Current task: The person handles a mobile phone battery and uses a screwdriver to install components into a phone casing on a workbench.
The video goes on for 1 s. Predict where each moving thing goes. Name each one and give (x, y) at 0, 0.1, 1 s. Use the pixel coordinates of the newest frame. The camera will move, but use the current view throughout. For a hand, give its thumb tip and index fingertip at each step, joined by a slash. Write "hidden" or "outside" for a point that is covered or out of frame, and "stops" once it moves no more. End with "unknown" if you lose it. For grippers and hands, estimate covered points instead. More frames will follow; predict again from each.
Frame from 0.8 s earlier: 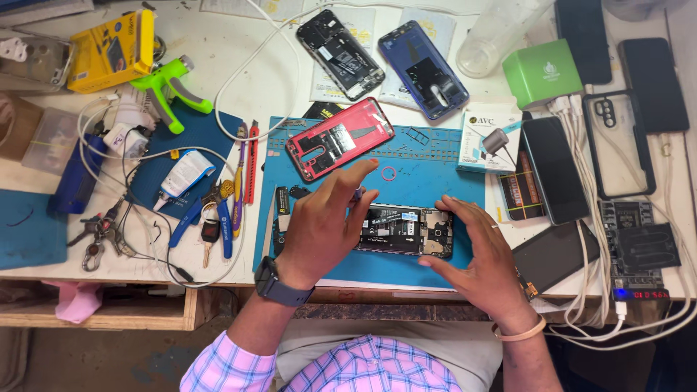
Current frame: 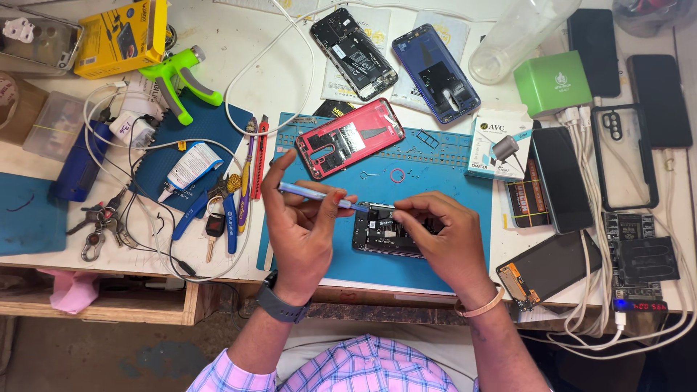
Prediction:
left hand: (339, 194)/(293, 151) (350, 194)/(305, 151) (364, 225)/(376, 200)
right hand: (397, 216)/(400, 207) (388, 221)/(392, 207) (426, 206)/(422, 187)

